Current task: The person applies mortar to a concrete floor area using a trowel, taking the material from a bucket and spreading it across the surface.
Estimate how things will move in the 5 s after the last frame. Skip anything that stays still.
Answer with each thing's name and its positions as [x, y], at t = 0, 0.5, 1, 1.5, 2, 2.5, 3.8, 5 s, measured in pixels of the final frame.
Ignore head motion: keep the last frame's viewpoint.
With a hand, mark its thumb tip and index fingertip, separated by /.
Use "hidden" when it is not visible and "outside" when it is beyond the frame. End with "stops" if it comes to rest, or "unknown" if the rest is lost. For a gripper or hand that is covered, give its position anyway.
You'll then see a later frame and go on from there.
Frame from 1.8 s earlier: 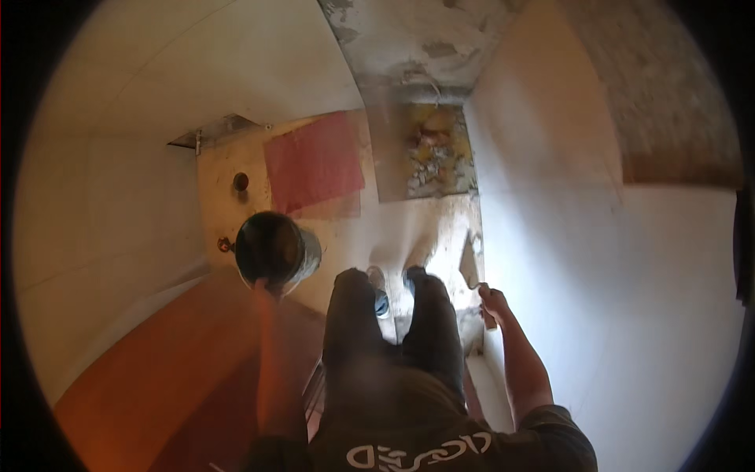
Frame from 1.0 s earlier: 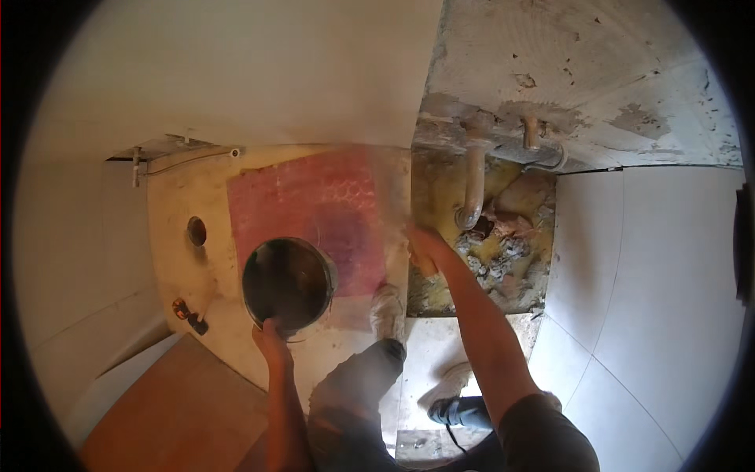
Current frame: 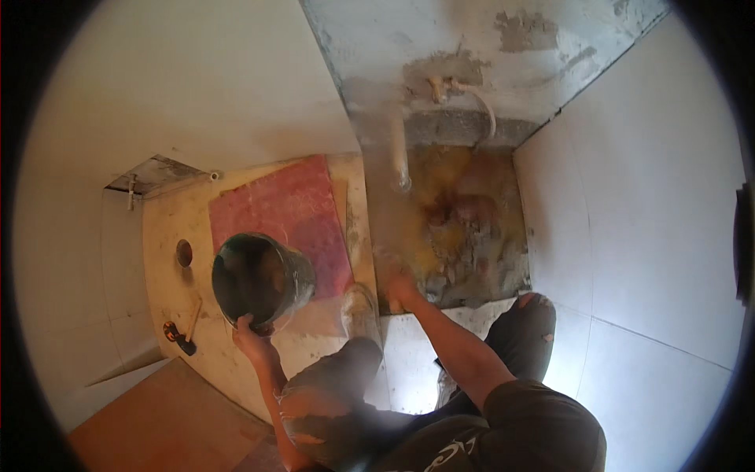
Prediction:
bucket with green interior: [262, 281] [265, 290] [265, 287] [261, 283] [299, 260] [310, 259] [280, 274] [273, 281]
metal trowel with wooden handle: [386, 257] [394, 242] [401, 220] [396, 237] [422, 201] [490, 197] [448, 209] [457, 209]
left hand: [247, 316]/[249, 311] [252, 326]/[251, 319] [253, 323]/[249, 315] [249, 319]/[245, 311] [279, 295]/[275, 285] [288, 291]/[282, 279] [258, 303]/[260, 300] [256, 314]/[245, 297]
right hand: [383, 264]/[385, 268] [389, 243]/[389, 249] [406, 224]/[408, 234] [386, 238]/[383, 241] [429, 215]/[426, 220] [491, 213]/[485, 224] [453, 202]/[439, 206] [462, 216]/[442, 217]

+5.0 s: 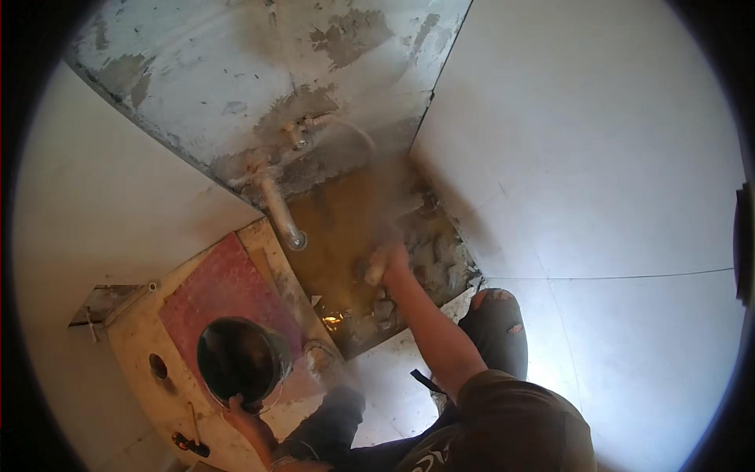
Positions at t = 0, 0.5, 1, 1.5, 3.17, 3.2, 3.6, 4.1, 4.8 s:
bucket with green interior: [243, 361] [251, 352] [253, 344] [244, 348] [249, 346] [249, 343] [267, 326] [358, 293] [374, 175]
metal trowel with wooden handle: [387, 227] [397, 240] [348, 301] [349, 313] [384, 325] [386, 323] [415, 291] [406, 284] [430, 263]
left hand: [240, 397]/[225, 384] [238, 384]/[242, 380] [246, 380]/[242, 372] [242, 386]/[232, 377] [243, 382]/[237, 375] [243, 380]/[237, 372] [251, 359]/[241, 347] [320, 284]/[320, 273] [330, 171]/[323, 150]
right hand: [394, 231]/[376, 240] [389, 262]/[404, 258] [363, 326]/[362, 309] [363, 320]/[369, 323] [409, 335]/[413, 330] [414, 331]/[419, 326] [444, 296]/[457, 294] [419, 309]/[427, 307] [430, 281]/[440, 281]

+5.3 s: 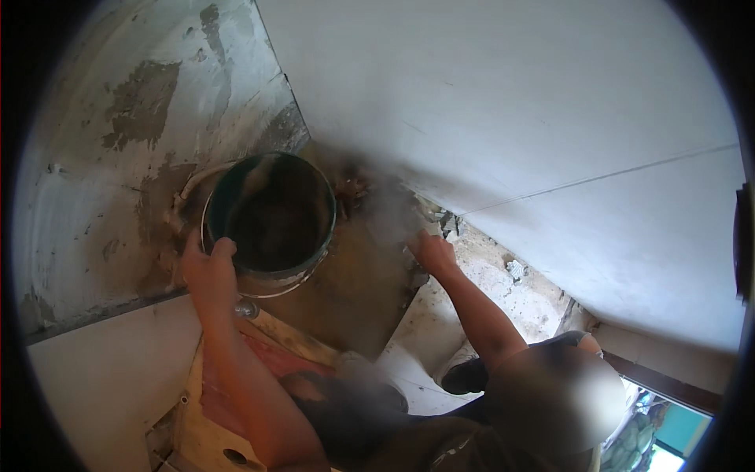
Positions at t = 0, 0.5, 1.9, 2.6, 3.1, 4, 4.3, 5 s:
bucket with green interior: [270, 221] [281, 215] [301, 213] [269, 206] [244, 200] [270, 216] [278, 229] [290, 221]
metal trowel with wooden handle: [393, 222] [389, 195] [326, 165] [399, 204] [362, 262] [366, 183] [361, 178] [360, 162]
left hand: [227, 242]/[217, 225] [243, 229]/[233, 213] [271, 213]/[262, 204] [236, 218]/[221, 211] [210, 225]/[203, 219] [233, 233]/[224, 223] [248, 234]/[236, 223] [264, 223]/[247, 212]
right hand: [409, 239]/[421, 230] [404, 211]/[413, 197] [362, 164]/[380, 146] [424, 208]/[433, 198] [364, 297]/[372, 278] [378, 204]/[387, 199] [381, 205]/[395, 201] [404, 195]/[421, 184]

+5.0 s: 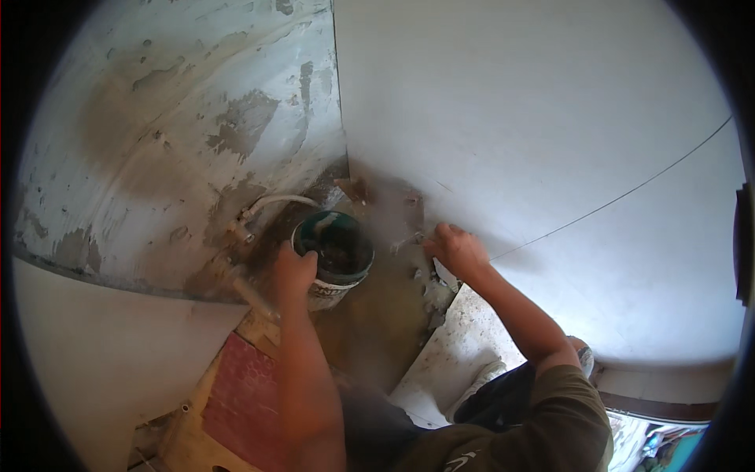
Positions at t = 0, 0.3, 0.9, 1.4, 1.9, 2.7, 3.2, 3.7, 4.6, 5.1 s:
bucket with green interior: [332, 257] [344, 252] [328, 247] [340, 238] [330, 234] [344, 231] [326, 236] [328, 238] [340, 235] [347, 236]
metal trowel with wooden handle: [395, 215] [394, 222] [400, 316] [431, 301] [433, 280] [439, 284] [485, 324] [474, 309] [455, 300] [437, 293]
left hand: [310, 255]/[294, 245] [323, 248]/[310, 241] [305, 239]/[286, 232] [310, 233]/[300, 230] [302, 239]/[290, 231] [314, 233]/[306, 227] [300, 238]/[288, 233] [295, 239]/[284, 233] [310, 238]/[294, 228] [318, 235]/[309, 226]
right hand: [429, 243]/[443, 235] [424, 245]/[425, 230] [417, 342]/[423, 338] [450, 330]/[459, 326] [451, 306]/[461, 306] [446, 308]/[454, 306] [462, 359]/[475, 354] [451, 346]/[459, 343] [413, 332]/[429, 325] [395, 321]/[403, 298]

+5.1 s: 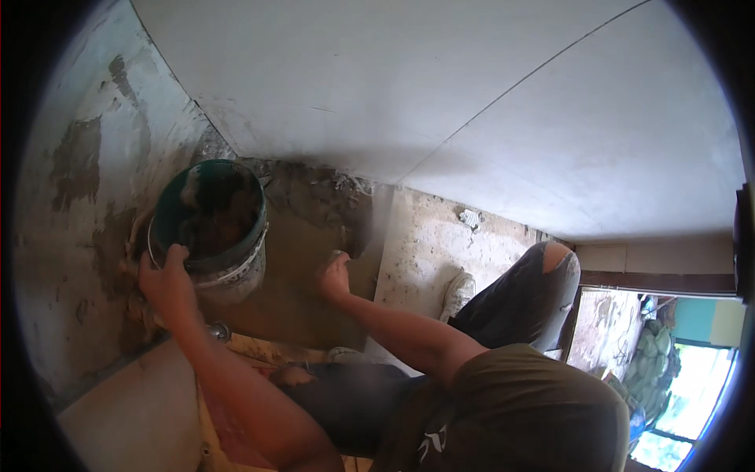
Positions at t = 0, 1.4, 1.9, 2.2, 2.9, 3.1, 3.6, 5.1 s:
bucket with green interior: [210, 228] [189, 239] [196, 240] [200, 234] [198, 237] [193, 244] [208, 271] [180, 267]
metal trowel with wooden handle: [352, 229] [352, 234] [324, 256] [328, 227] [315, 222] [284, 202] [253, 195] [268, 264]
left hand: [177, 245]/[170, 238] [161, 262]/[153, 257] [164, 263]/[154, 262] [170, 253]/[158, 251] [167, 261]/[158, 258] [159, 271]/[150, 270] [182, 286]/[169, 282] [162, 287]/[152, 282]
right hand: [324, 276]/[319, 250] [365, 273]/[378, 260] [368, 269]/[377, 264] [361, 241]/[372, 236] [324, 227]/[334, 219] [294, 213]/[302, 205] [272, 207]/[285, 204] [296, 277]/[301, 262]

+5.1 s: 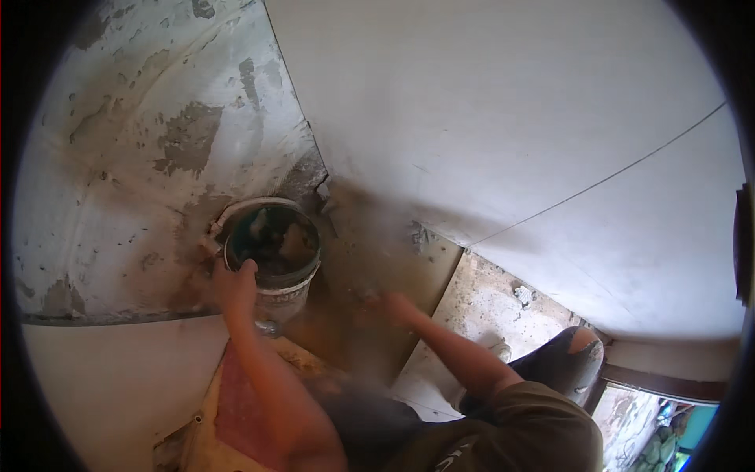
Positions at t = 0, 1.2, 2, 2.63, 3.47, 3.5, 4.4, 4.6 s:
bucket with green interior: [272, 256] [278, 260] [283, 258] [292, 254] [294, 256] [300, 253] [299, 260] [298, 267]
metal trowel with wooden handle: [347, 281] [316, 210] [319, 202] [385, 258] [342, 297] [347, 292] [382, 229] [381, 225]
left hand: [250, 265]/[239, 256] [249, 272]/[239, 262] [255, 269]/[244, 258] [259, 267]/[245, 258] [267, 263]/[257, 255] [269, 261]/[260, 254] [269, 269]/[259, 259] [265, 273]/[258, 260]
right hand: [369, 301]/[377, 290] [343, 246]/[332, 264] [336, 239]/[327, 257] [394, 286]/[401, 293] [360, 312]/[371, 310] [358, 311]/[370, 310] [395, 249]/[400, 246] [398, 248]/[408, 244]

